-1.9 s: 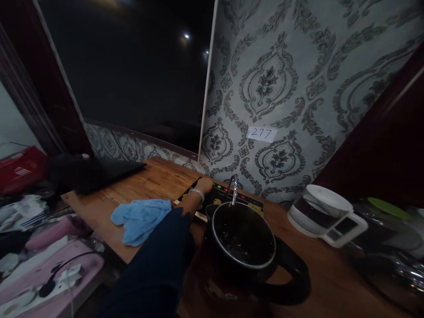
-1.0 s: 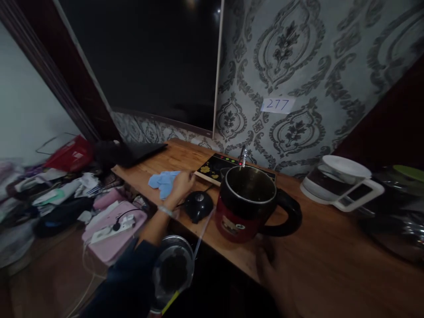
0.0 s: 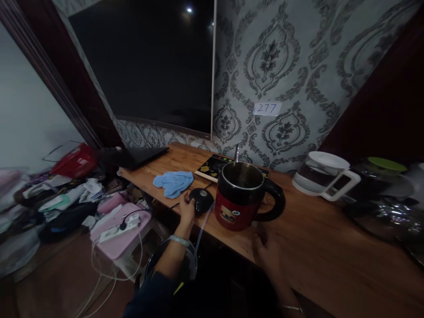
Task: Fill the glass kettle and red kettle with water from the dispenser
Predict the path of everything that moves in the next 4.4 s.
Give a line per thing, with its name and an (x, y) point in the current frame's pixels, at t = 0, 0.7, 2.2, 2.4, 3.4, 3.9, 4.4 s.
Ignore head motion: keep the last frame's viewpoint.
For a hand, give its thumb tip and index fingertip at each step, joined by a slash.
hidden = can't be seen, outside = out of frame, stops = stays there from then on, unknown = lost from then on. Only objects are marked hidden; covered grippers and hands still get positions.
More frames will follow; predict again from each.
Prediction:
red kettle with black handle: (238, 199) (238, 199) (238, 199) (235, 202) (258, 215) (302, 216) (321, 200)
black kettle lid: (201, 200) (202, 185) (241, 175) (242, 175) (279, 185) (331, 188) (348, 171)
left hand: (193, 198)/(187, 192) (180, 179)/(176, 169) (226, 166)/(224, 157) (225, 167)/(225, 159) (249, 172)/(250, 168) (297, 172)/(299, 169) (315, 160)/(319, 158)

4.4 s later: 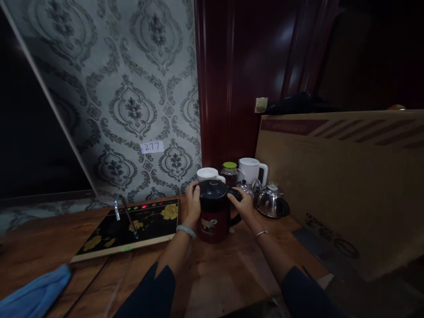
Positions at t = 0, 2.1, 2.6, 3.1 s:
red kettle with black handle: (214, 215) (213, 210) (214, 205) (216, 202)
blue cloth: (34, 296) hidden (208, 206) hidden

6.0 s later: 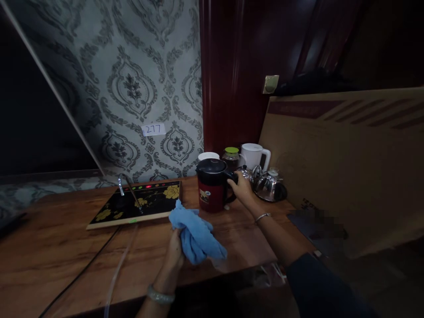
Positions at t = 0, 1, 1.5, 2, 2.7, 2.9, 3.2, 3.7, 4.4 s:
red kettle with black handle: (213, 188) (221, 203) (221, 203) (218, 203) (216, 204) (216, 202) (216, 202) (217, 205) (211, 205)
black kettle lid: (211, 166) (219, 177) (219, 177) (218, 178) (218, 179) (218, 177) (219, 176) (217, 179) (211, 179)
blue cloth: (196, 236) (229, 275) (249, 269) (258, 262) (257, 246) (252, 213) (235, 205) (253, 213) (240, 228)
right hand: (229, 180)/(230, 175) (225, 300)/(230, 234) (249, 260)/(249, 248) (258, 251)/(256, 241) (258, 234)/(258, 226) (251, 206)/(253, 196) (233, 200)/(233, 191) (251, 204)/(250, 199) (236, 218)/(236, 217)

